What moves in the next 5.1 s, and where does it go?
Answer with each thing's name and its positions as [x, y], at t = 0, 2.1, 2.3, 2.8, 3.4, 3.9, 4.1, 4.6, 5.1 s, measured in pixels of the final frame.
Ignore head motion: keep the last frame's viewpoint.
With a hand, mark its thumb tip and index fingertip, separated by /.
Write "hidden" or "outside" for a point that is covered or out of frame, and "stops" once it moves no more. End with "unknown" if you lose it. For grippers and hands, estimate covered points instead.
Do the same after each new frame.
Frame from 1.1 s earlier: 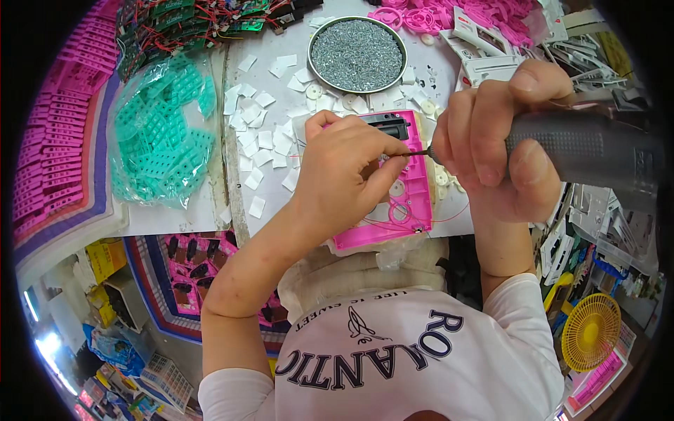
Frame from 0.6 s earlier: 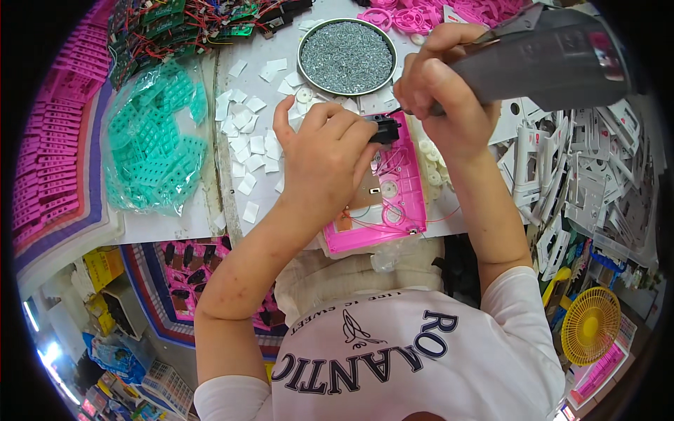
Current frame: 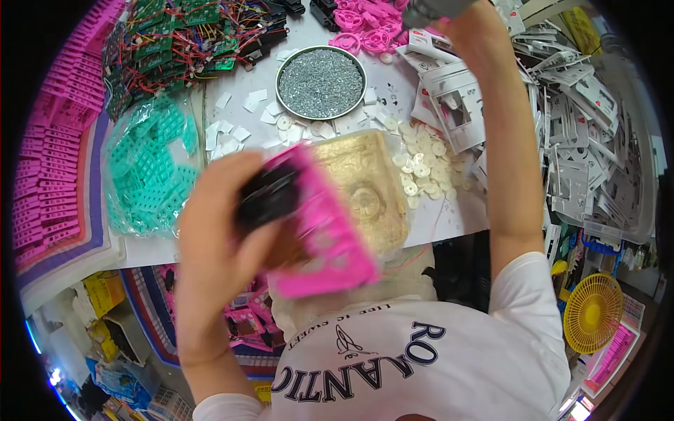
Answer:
grey electric screwdriver: [432, 9] [469, 22] stops
pink plastic panel with keypad holes: hidden hidden hidden [39, 143] [321, 218] [344, 206] [351, 204] [351, 195] [340, 198]
white printed faceplate: hidden hidden hidden hidden [444, 100] [529, 78] [570, 109] [329, 207] [321, 219]
small pink round knob: hidden [341, 210] [341, 207] [378, 192] [381, 191] stops
right hand: outside [383, 228]/[377, 210] [383, 233]/[377, 214] [394, 230]/[390, 212] [473, 93]/[476, 72] [540, 105]/[545, 105] [562, 154]/[572, 152] [379, 221]/[366, 162] [360, 237]/[351, 175]

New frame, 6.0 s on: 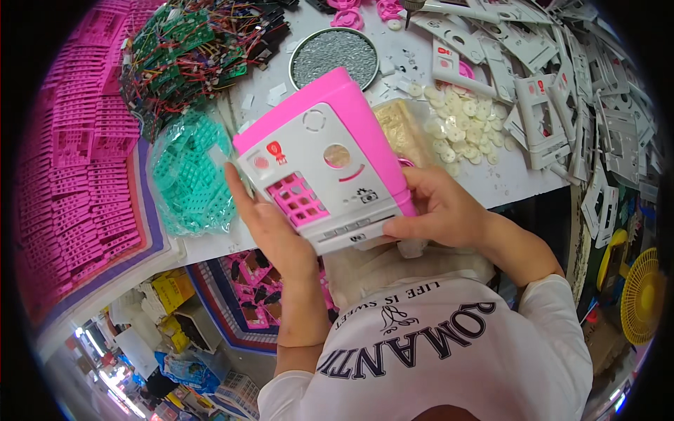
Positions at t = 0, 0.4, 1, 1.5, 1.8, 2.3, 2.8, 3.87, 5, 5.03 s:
pink plastic panel with keypad holes: [329, 158] [331, 157] [336, 113] [365, 177] [376, 174] stops
white printed faceplate: [319, 177] [327, 177] [338, 135] [354, 180] [369, 168] [370, 164] [359, 141] stops
left hand: [258, 194]/[248, 160] [239, 174]/[272, 158] [282, 170]/[294, 151] [304, 198]/[307, 173] [332, 231]/[356, 208] [361, 224]/[371, 192] [379, 220]/[385, 190] [382, 209]/[373, 173] [337, 68]/[329, 68] [337, 66]/[329, 67]
right hand: [387, 233]/[361, 193] [394, 235]/[375, 200] [413, 182]/[388, 157] [422, 147]/[387, 118] [418, 185]/[392, 131] [414, 177]/[386, 131] [468, 168]/[467, 156] [406, 175]/[406, 164] unknown

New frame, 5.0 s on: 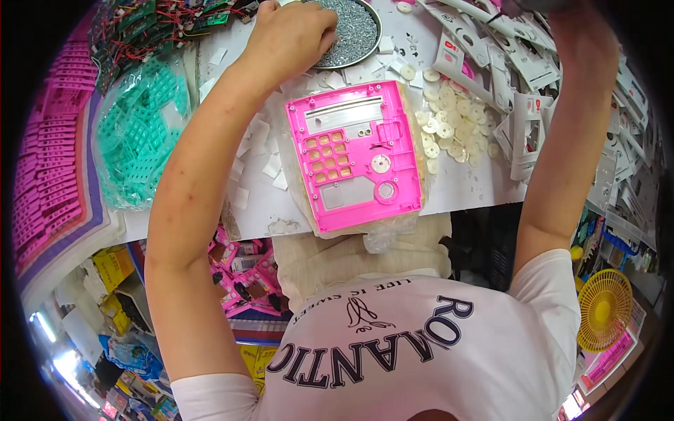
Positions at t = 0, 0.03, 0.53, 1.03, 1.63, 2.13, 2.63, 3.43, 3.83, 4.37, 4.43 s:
grey electric screwdriver: [537, 4] [537, 8] [627, 178] [459, 222] [495, 176] [246, 391] [187, 385] [381, 183] [553, 40] hidden hidden
teal rubber keypad: hidden hidden hidden hidden hidden hidden hidden hidden hidden [272, 166] [305, 176]
left hand: [328, 36]/[318, 35] [328, 34]/[318, 33] [388, 177]/[386, 171] [387, 189]/[386, 170] [378, 187]/[375, 162] [380, 181]/[377, 172] [382, 186]/[378, 174] [378, 183]/[381, 150] [153, 170]/[143, 159] [229, 165]/[254, 154] [257, 167]/[283, 160]

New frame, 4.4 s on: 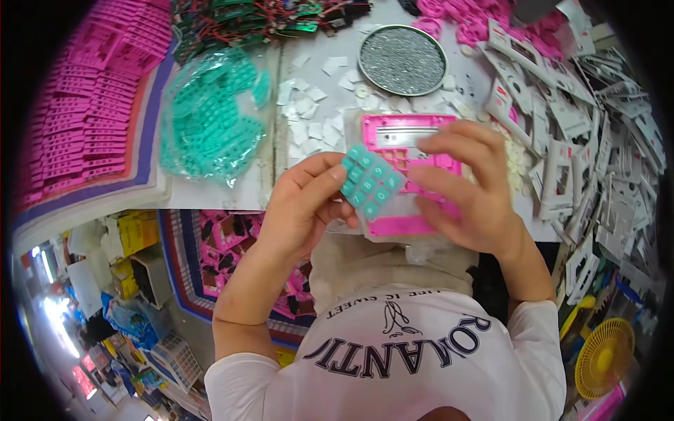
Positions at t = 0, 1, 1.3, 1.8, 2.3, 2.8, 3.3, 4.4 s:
teal rubber keypad: [370, 181] [392, 172] stops
green and brown circuit board with wires: hidden hidden hidden hidden outside outside [371, 46] [315, 164]
left hand: [334, 163]/[354, 164] [320, 219]/[333, 206] [320, 210]/[325, 197] [228, 14]/[221, 20] outside unknown
right hand: [445, 179]/[431, 170] [401, 167]/[389, 148] [401, 209]/[392, 149] [391, 250]/[388, 177] [392, 246]/[386, 180] [391, 238]/[385, 177] [463, 115]/[419, 54] [452, 174]/[445, 167]

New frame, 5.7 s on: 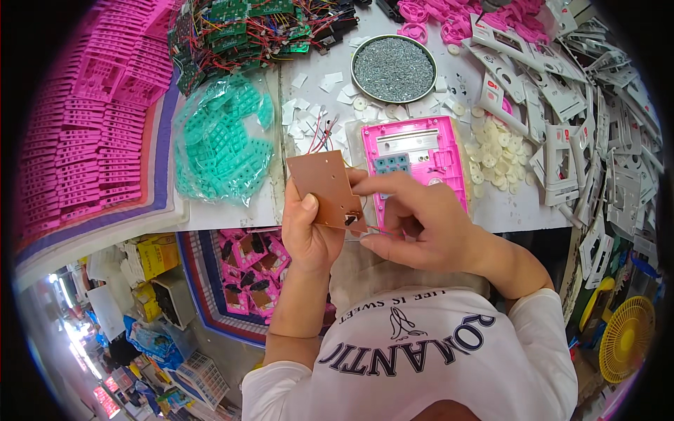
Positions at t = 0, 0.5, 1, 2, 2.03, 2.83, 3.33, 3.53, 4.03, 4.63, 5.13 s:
green and brown circuit board with wires: [324, 189] [344, 200] [374, 215] [345, 239] [346, 238] [361, 216] [360, 180] [354, 178] [355, 196] [407, 277] [400, 260]
left hand: [305, 195]/[321, 157] [316, 205]/[336, 172] [352, 217]/[358, 185] [333, 230]/[341, 220] [332, 230]/[341, 213] [341, 223]/[346, 196] [333, 185]/[363, 162] [327, 184]/[360, 164] [335, 206]/[344, 179] [387, 280]/[391, 268] [382, 258]/[382, 251]
right hand: [372, 244]/[362, 215] [435, 243]/[426, 235] [465, 255]/[453, 235] [386, 263]/[374, 252] [388, 260]/[378, 249] [421, 262]/[418, 252] [423, 255]/[419, 190] [396, 237]/[396, 200] [470, 283]/[463, 278] [459, 288]/[459, 234] [427, 298]/[407, 252]

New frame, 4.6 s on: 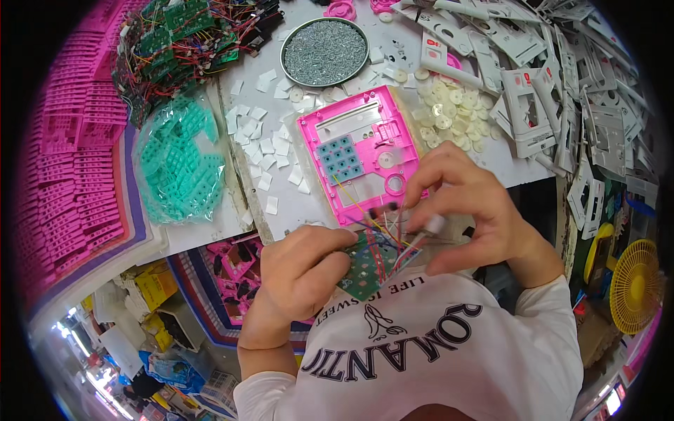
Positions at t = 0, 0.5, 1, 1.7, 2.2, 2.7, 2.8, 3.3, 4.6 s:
green and brown circuit board with wires: [366, 263] [356, 247] [366, 242] [355, 157] [352, 156] [380, 157] [378, 155] [370, 156] [344, 157]
small white square pad: hidden hidden hidden [340, 211] [360, 204] stops
left hand: [348, 269]/[346, 256] [336, 247]/[335, 241] [351, 249]/[356, 229] [342, 242]/[363, 204] [324, 233]/[322, 210] [325, 203]/[318, 194] [334, 193]/[327, 184] [307, 182]/[317, 170] [330, 205]/[340, 176]
right hand: [425, 266]/[410, 208] [395, 281]/[362, 236] [372, 281]/[318, 221] [348, 147]/[342, 132] [342, 147]/[331, 130] [367, 146]/[378, 134] [368, 145]/[371, 134] [358, 146]/[355, 134] [364, 167]/[340, 138]

